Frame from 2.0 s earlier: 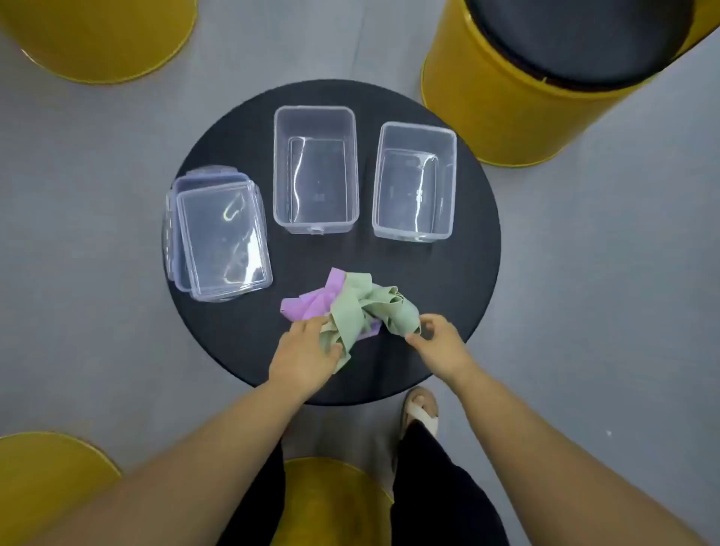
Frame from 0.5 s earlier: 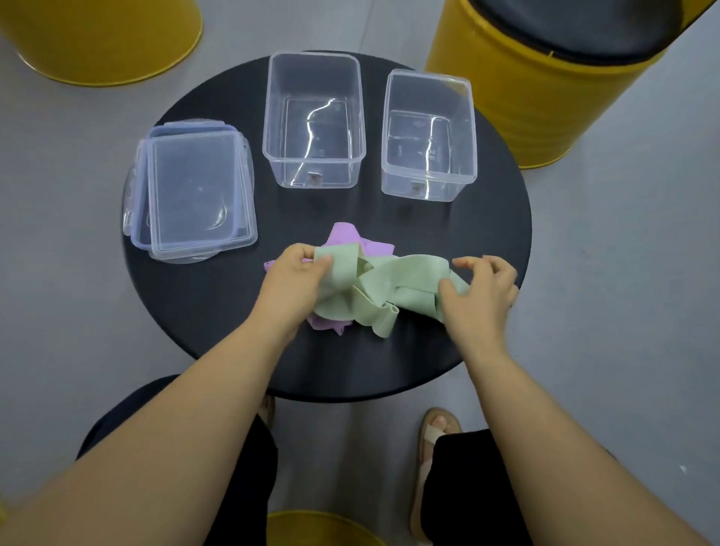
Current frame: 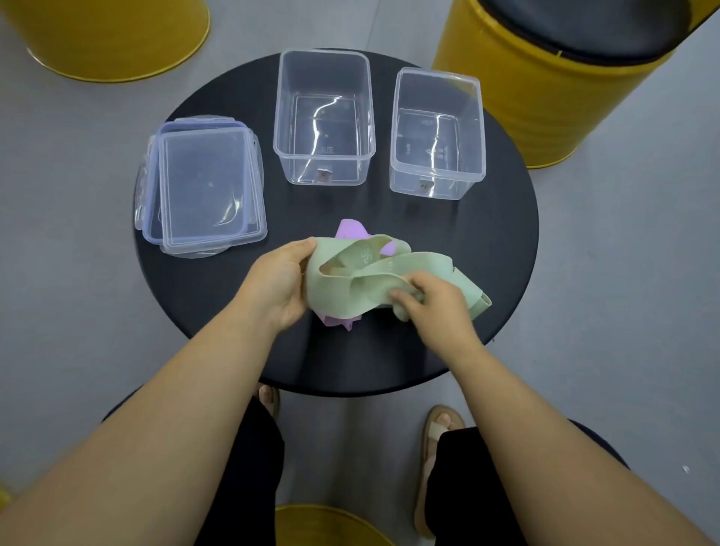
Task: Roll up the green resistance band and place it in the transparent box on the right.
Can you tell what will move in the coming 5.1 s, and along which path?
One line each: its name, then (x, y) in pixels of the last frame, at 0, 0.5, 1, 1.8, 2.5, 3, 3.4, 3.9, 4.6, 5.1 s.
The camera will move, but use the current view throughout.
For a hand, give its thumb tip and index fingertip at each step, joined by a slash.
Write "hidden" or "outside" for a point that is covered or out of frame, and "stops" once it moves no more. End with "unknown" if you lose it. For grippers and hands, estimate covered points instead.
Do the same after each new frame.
light green resistance band: (354, 279) (380, 248) (396, 254) (351, 264) (320, 272) (325, 285) (356, 302) (350, 326) (386, 303) (320, 323)
light green resistance band: (452, 287) (452, 287) (452, 287) (452, 287) (402, 311) (434, 282) (440, 288) (423, 309) (435, 294) (444, 278)
left hand: (314, 243)/(334, 249) (312, 235)/(320, 229) (330, 242)/(324, 217) (319, 196)/(327, 202) (276, 205)/(293, 204) (290, 249)/(290, 270) (330, 263)/(341, 277) (325, 308)/(312, 333) (373, 309)/(374, 317) (338, 273)/(329, 279)
right hand: (394, 291)/(394, 296) (460, 220)/(447, 218) (451, 179)/(435, 167) (450, 240)/(441, 224) (406, 300)/(399, 282) (451, 265)/(448, 265) (457, 276)/(451, 245) (407, 265)/(382, 255) (422, 248)/(412, 250) (482, 246)/(465, 232)

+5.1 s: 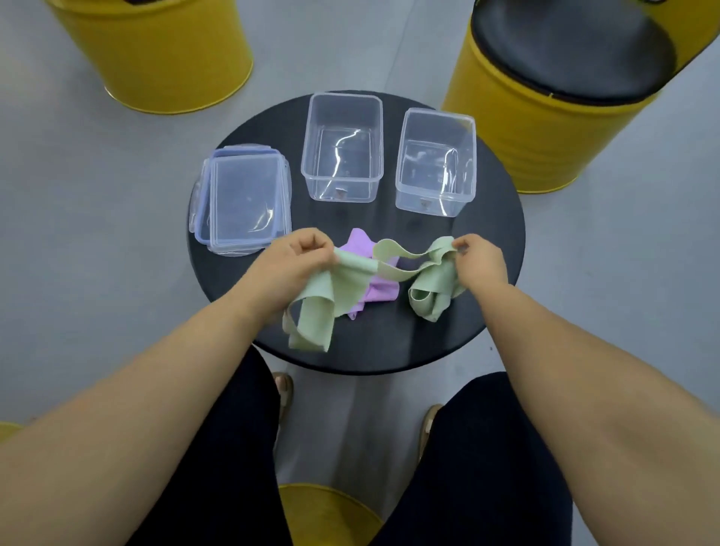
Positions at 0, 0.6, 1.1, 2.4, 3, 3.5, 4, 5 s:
light green resistance band: (326, 293) (364, 281) (368, 291) (360, 337) (359, 322) (363, 339) (396, 355) (388, 378)
light green resistance band: (434, 279) (437, 323) stops
left hand: (341, 259)/(334, 261) (365, 188)/(362, 198) (345, 366)/(371, 275) (291, 315)/(287, 333) (256, 324)/(271, 334) (251, 295)/(253, 286) (342, 259)/(362, 245) (403, 229)/(431, 203)
right hand: (465, 253)/(453, 243) (386, 236)/(382, 187) (524, 189)/(514, 197) (565, 220)/(504, 232) (522, 245)/(492, 258) (592, 247)/(596, 283) (422, 253)/(410, 261) (462, 220)/(443, 202)

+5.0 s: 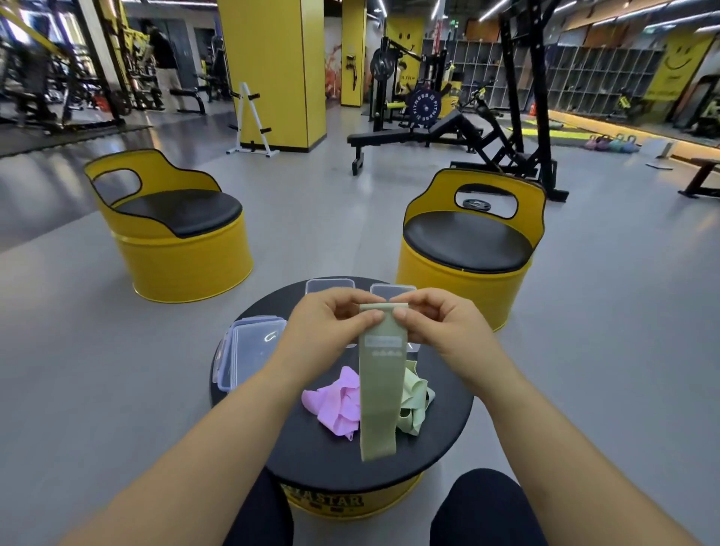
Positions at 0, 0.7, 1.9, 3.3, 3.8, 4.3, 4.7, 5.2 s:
light green resistance band: (381, 371) (374, 362) (368, 385) (365, 366) (362, 356) (359, 363) stops
left hand: (378, 315)/(385, 305) (379, 286)/(387, 283) (368, 302)/(385, 302) (370, 301)/(375, 289) (364, 288)/(374, 279) (364, 294)/(369, 289) (367, 298)/(371, 291) (370, 299)/(371, 290)
right hand: (395, 309)/(388, 303) (389, 286)/(384, 281) (386, 305)/(389, 303) (379, 296)/(369, 285) (375, 286)/(367, 281) (376, 292)/(368, 285) (376, 298)/(371, 286) (372, 302)/(370, 288)

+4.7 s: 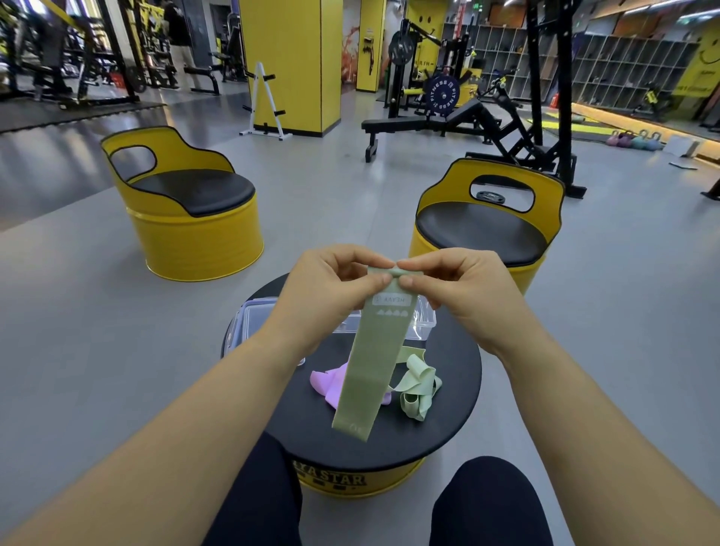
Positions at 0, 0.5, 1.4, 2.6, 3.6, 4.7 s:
light green resistance band: (376, 349) (375, 346) (397, 338) (379, 337) (373, 346) (371, 370)
left hand: (389, 279)/(395, 272) (393, 281)/(394, 271) (408, 276)/(404, 260) (395, 283)/(394, 267) (395, 313)/(405, 311) (408, 331)/(416, 347)
right hand: (399, 280)/(394, 267) (395, 283)/(394, 268) (406, 274)/(404, 259) (400, 283)/(401, 265) (401, 338)/(374, 271) (418, 370)/(391, 313)

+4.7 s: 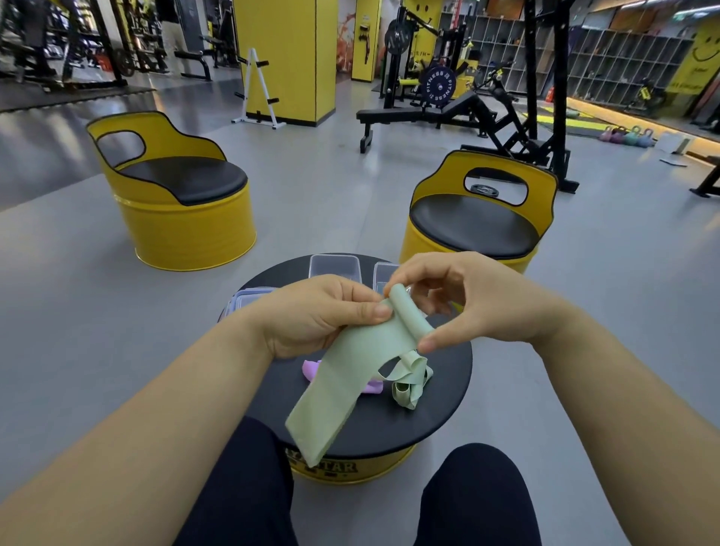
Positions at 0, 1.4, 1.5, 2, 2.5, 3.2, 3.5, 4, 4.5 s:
light green resistance band: (362, 355) (381, 330) (385, 326) (390, 330) (388, 318) (357, 336) (367, 338) (378, 336) (380, 345)
left hand: (400, 316)/(408, 333) (391, 281)/(392, 264) (392, 284)/(393, 263) (400, 268)/(398, 258) (394, 282)/(387, 255) (393, 299)/(401, 313) (395, 309)/(399, 323) (397, 338)/(397, 339) (390, 326)/(407, 330)
right hand: (409, 354)/(383, 299) (401, 277)/(396, 259) (402, 273)/(398, 256) (402, 280)/(402, 260) (403, 276)/(399, 264) (391, 342)/(361, 275) (386, 360)/(360, 285) (409, 347)/(383, 285) (404, 358)/(385, 299)

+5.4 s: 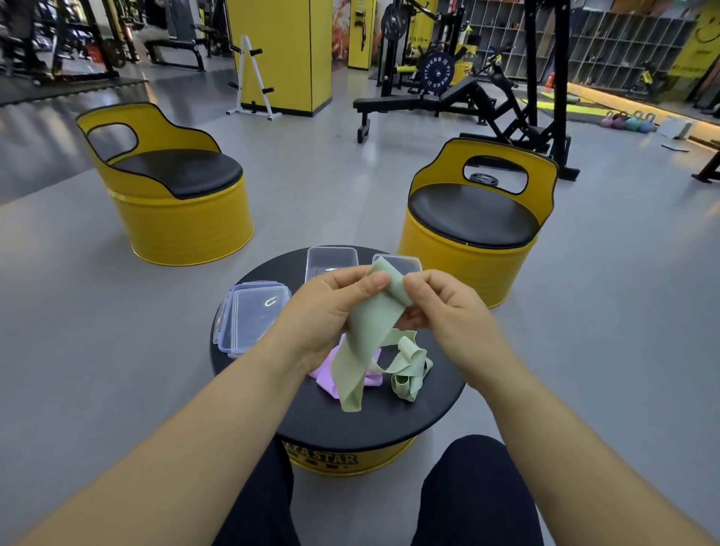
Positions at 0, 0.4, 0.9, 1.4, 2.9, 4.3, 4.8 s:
light green resistance band: (371, 317) (386, 325) (391, 318) (387, 316) (378, 343) (375, 318) (383, 308)
left hand: (387, 278)/(402, 282) (389, 282)/(398, 286) (388, 301)/(391, 270) (392, 285)/(388, 275) (394, 341)/(405, 339) (377, 294)/(393, 297) (376, 290)/(383, 279)
right hand: (404, 279)/(391, 293) (393, 294)/(392, 279) (400, 277)/(388, 271) (396, 290)/(394, 266) (396, 371)/(370, 297) (390, 302)/(386, 279) (390, 302)/(394, 281)

